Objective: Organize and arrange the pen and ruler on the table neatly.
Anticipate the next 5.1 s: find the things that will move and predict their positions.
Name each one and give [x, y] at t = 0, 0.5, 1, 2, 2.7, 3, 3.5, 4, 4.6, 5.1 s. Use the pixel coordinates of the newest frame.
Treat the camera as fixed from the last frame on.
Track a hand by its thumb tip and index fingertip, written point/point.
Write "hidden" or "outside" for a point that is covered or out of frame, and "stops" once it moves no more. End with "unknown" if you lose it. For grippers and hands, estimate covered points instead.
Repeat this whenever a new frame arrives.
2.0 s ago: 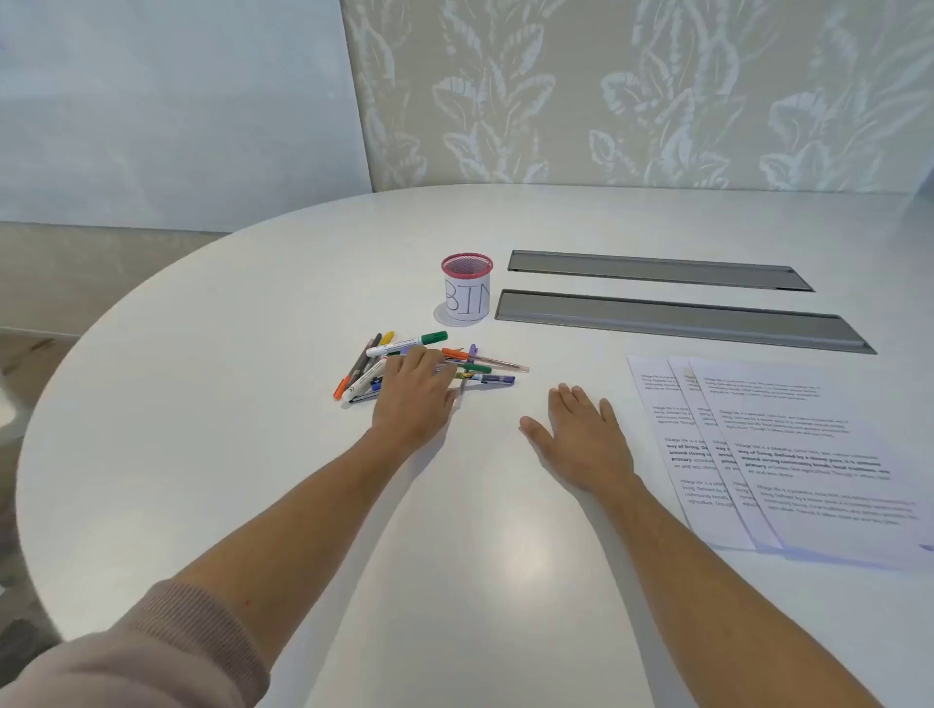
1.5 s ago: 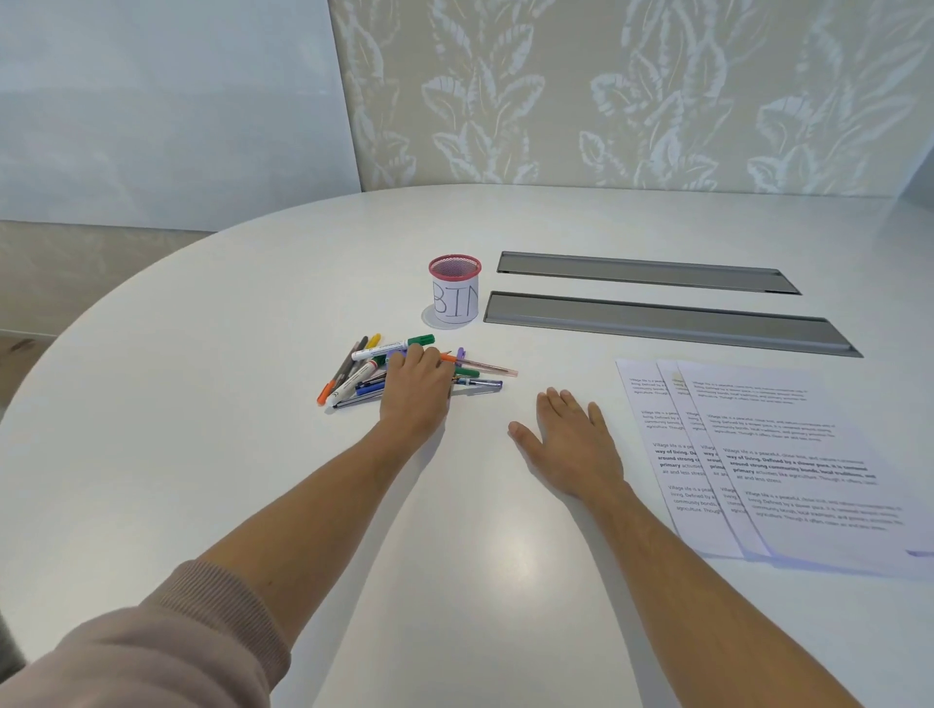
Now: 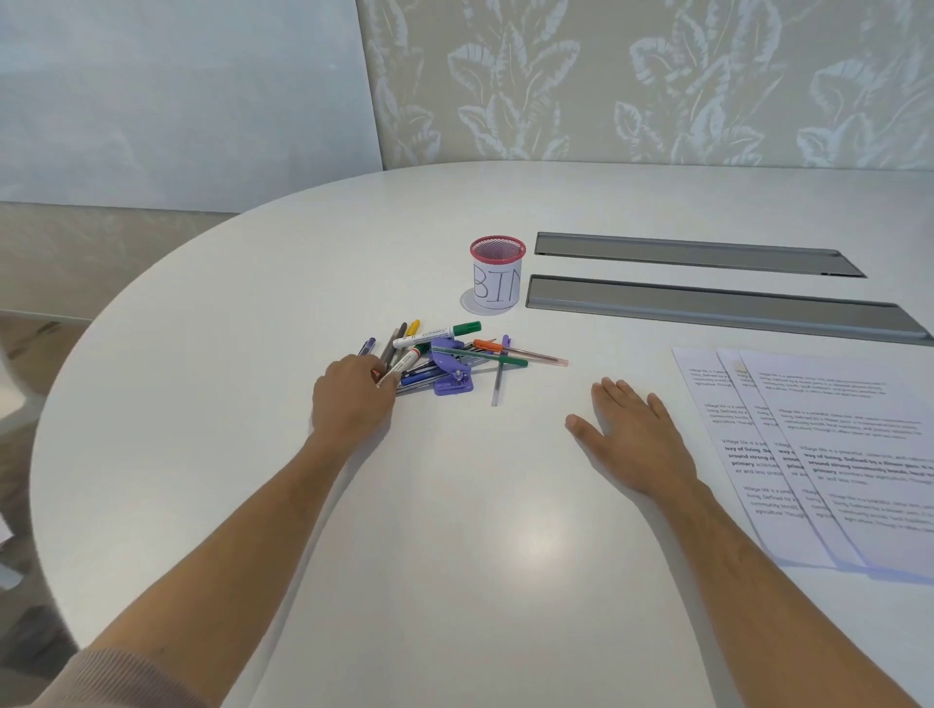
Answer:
slim white marker with green cap: [438, 334] [420, 331] [392, 317] [474, 207] stops
bunch of black and blue pens: [417, 380] [417, 380] [417, 380] [417, 380] [429, 371] [426, 372] [409, 377] [402, 377] [398, 369] [425, 347]
left hand: [391, 371]/[384, 375] [382, 370]/[375, 377] [380, 365]/[362, 372] [380, 361]/[369, 370] [424, 377]/[426, 365] [413, 382]/[414, 364] [379, 398]/[384, 384] [366, 400]/[365, 402] [354, 400]/[352, 408] [383, 378]/[372, 383]

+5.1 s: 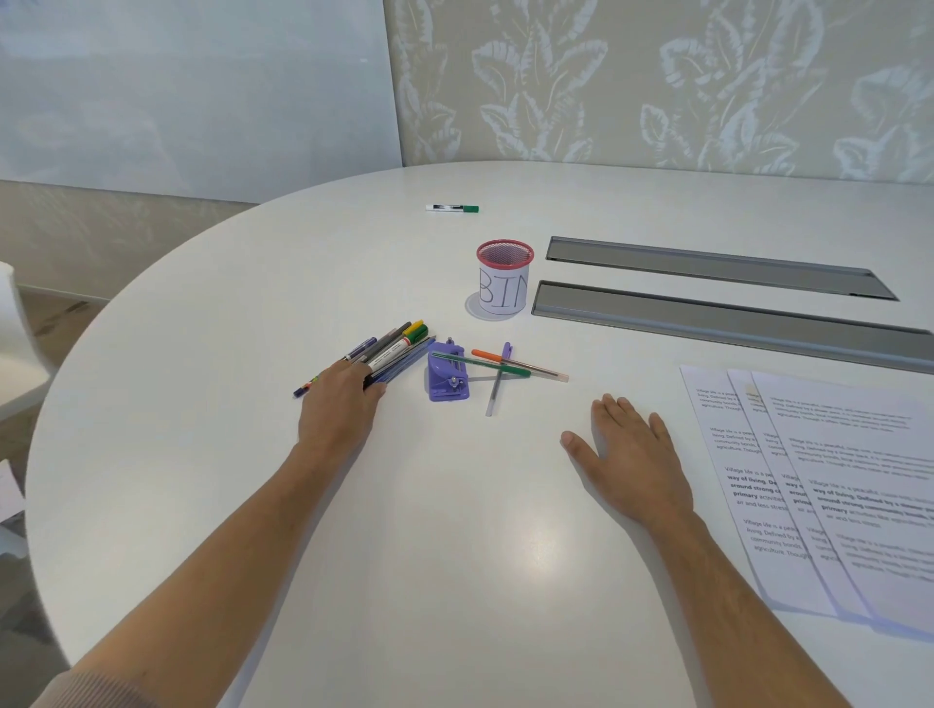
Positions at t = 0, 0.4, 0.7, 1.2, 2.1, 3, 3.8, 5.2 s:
bunch of black and blue pens: [397, 362] [402, 357] [378, 374] stops
green ballpoint pen: [482, 363] [482, 363] [482, 363] [499, 372] [397, 354] hidden [390, 358] hidden
orange and purple ballpoint pens: [508, 368] [508, 368] [508, 368] [508, 368] [508, 368] [508, 368] [525, 367] [398, 350]
left hand: [378, 381]/[366, 385] [381, 372]/[362, 374] [422, 360]/[411, 346] [473, 369]/[473, 363] [381, 364]/[374, 364] [424, 342]/[427, 334] [507, 373]/[503, 371] [379, 358]/[381, 352]

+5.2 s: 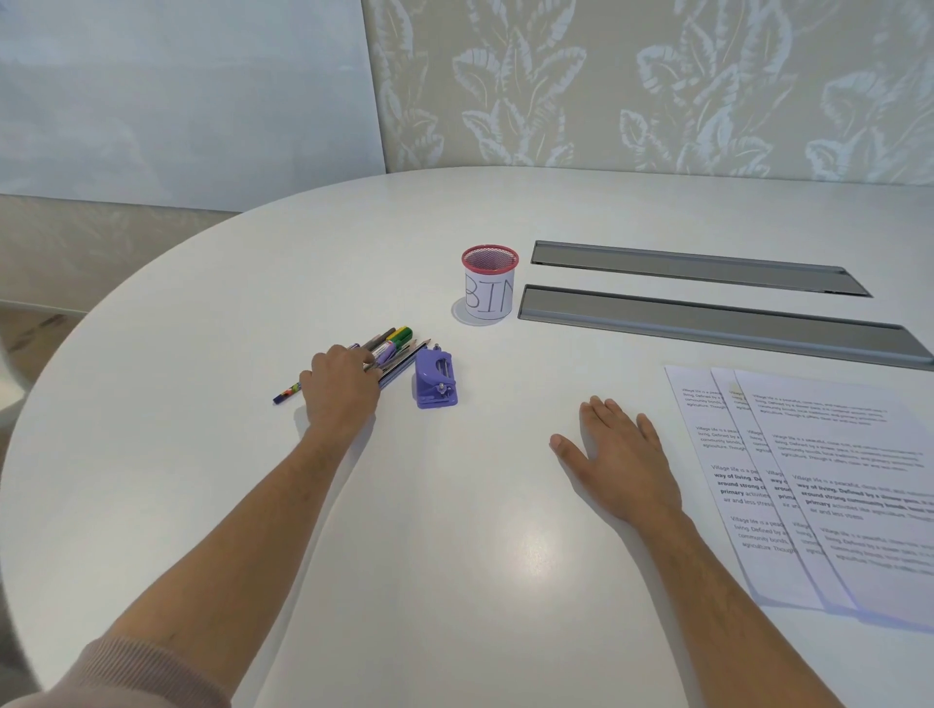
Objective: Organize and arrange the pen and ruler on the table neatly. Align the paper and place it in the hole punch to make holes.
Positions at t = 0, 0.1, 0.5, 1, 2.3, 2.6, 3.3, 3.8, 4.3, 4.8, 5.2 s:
purple hole punch: [435, 378] [435, 378] [435, 378] [440, 381] [602, 442] [609, 445] [624, 449] stops
left hand: [365, 366]/[368, 360] [370, 363]/[370, 355] [415, 349]/[412, 359] [428, 375]/[428, 374] [586, 437]/[588, 433] [594, 425]/[583, 416] [773, 472]/[715, 433] [752, 452]/[693, 423] [774, 448]/[711, 417] [774, 452]/[745, 439] [778, 463]/[735, 437]
right hand: [562, 433]/[588, 400] [562, 433]/[588, 400] [562, 435]/[588, 401] [561, 435]/[589, 400] [837, 482]/[862, 453] [837, 505]/[864, 477] [846, 509]/[865, 479] [844, 508]/[864, 480] [839, 508]/[861, 482] [842, 507]/[859, 480] outside

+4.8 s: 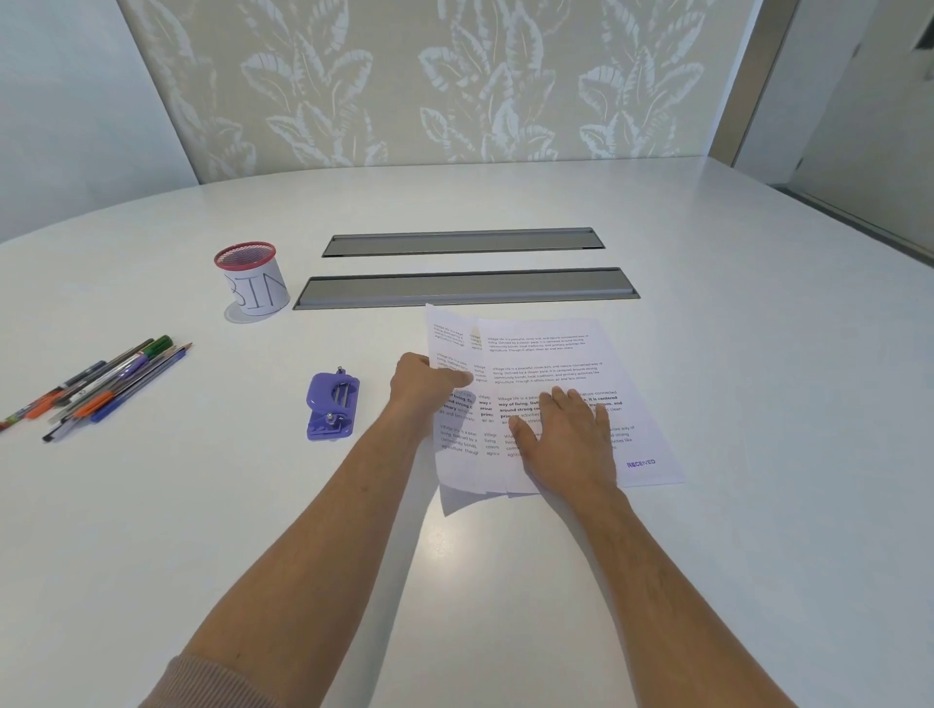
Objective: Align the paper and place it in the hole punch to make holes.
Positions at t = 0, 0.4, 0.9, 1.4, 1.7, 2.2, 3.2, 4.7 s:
stack of printed papers: [540, 400] [530, 402] [525, 398] [520, 371] [527, 312] [537, 313] [541, 298] [519, 276]
left hand: [472, 382]/[455, 376] [472, 390]/[447, 376] [485, 404]/[482, 378] [459, 385]/[447, 336] [457, 338]/[443, 291] [472, 301]/[441, 260] [461, 322]/[460, 290] [482, 334]/[484, 321]
right hand: [519, 414]/[545, 392] [581, 398]/[613, 383] [544, 409]/[584, 389] [589, 363]/[597, 352] [585, 327]/[581, 302] [584, 318]/[595, 288] [607, 353]/[608, 321] [594, 391]/[613, 375]

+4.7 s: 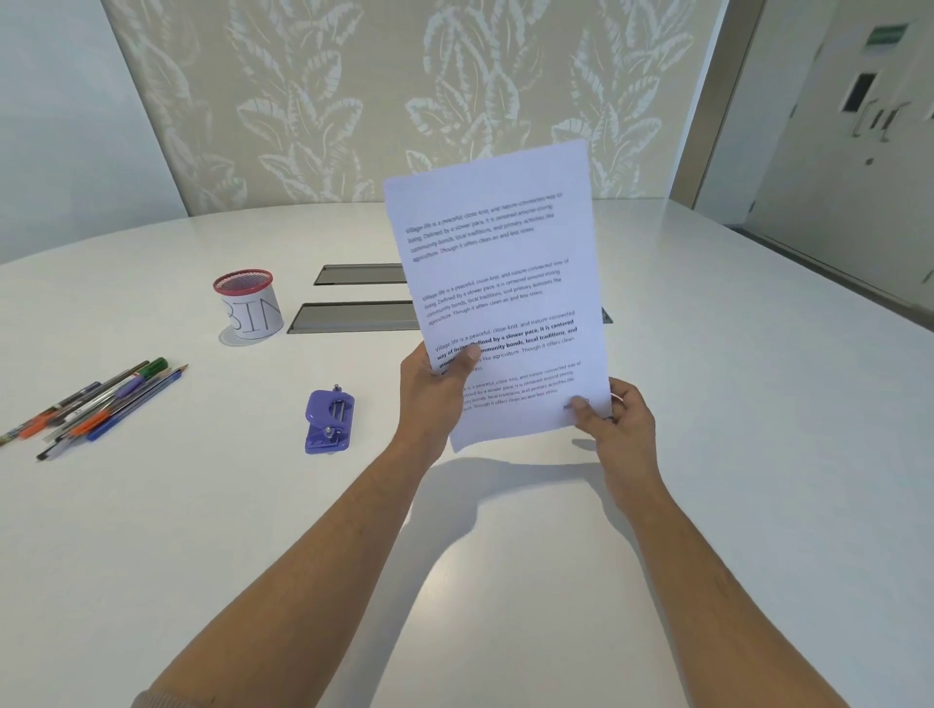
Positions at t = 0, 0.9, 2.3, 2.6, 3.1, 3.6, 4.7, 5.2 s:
stack of printed papers: [505, 299] [504, 312] [516, 366] [520, 347] [547, 340] [538, 314] [520, 318] [513, 300]
left hand: [474, 349]/[475, 338] [468, 346]/[460, 333] [432, 369]/[426, 347] [435, 360]/[430, 337] [477, 386]/[469, 364] [467, 320]/[439, 281] [464, 345]/[460, 316] [463, 353]/[460, 324]
right hand: [574, 402]/[591, 387] [596, 394]/[597, 377] [600, 387]/[601, 365] [610, 379]/[626, 363] [571, 377]/[586, 362] [574, 332]/[575, 301] [550, 367]/[549, 352] [551, 389]/[552, 374]

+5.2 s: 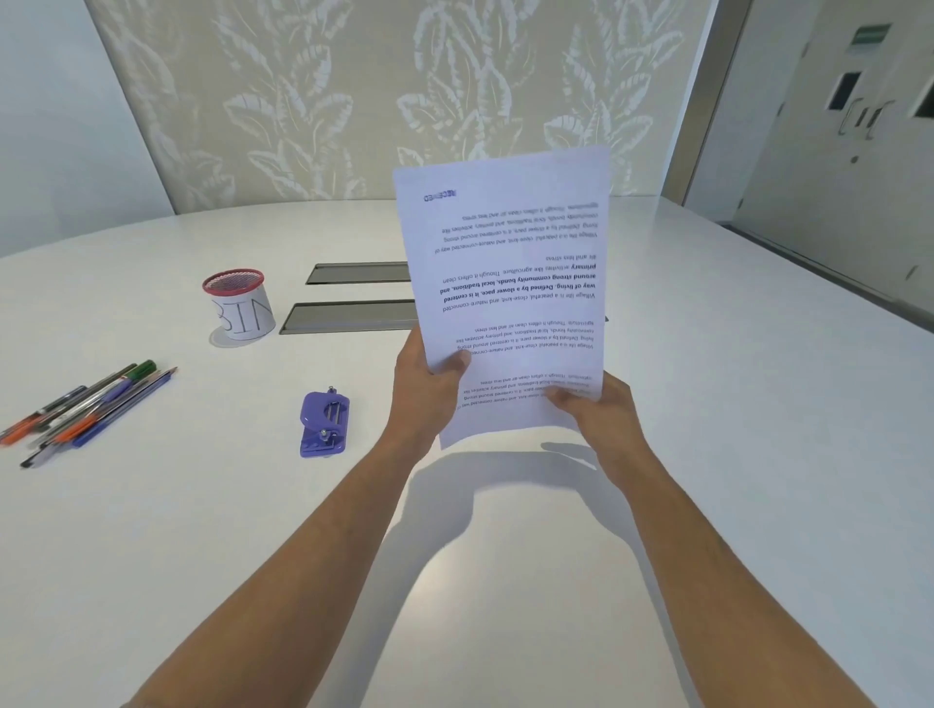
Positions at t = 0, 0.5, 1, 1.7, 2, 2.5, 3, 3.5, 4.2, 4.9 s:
stack of printed papers: [511, 299] [516, 298] [533, 343] [514, 372] [522, 337] [516, 346] [513, 332] [561, 308] [503, 328] [471, 350]
left hand: [461, 353]/[457, 324] [500, 367]/[483, 336] [409, 334]/[395, 318] [424, 358]/[412, 338] [430, 342]/[418, 324] [425, 366]/[419, 350] [430, 377]/[426, 354] [434, 364]/[417, 346] [442, 355]/[433, 326] [414, 378]/[407, 350]
right hand: [550, 389]/[550, 373] [553, 390]/[565, 362] [603, 382]/[608, 352] [591, 374]/[594, 357] [591, 364]/[597, 344] [582, 394]/[588, 376] [599, 388]/[601, 367] [579, 355]/[591, 324] [533, 358]/[533, 341] [518, 352]/[524, 337]

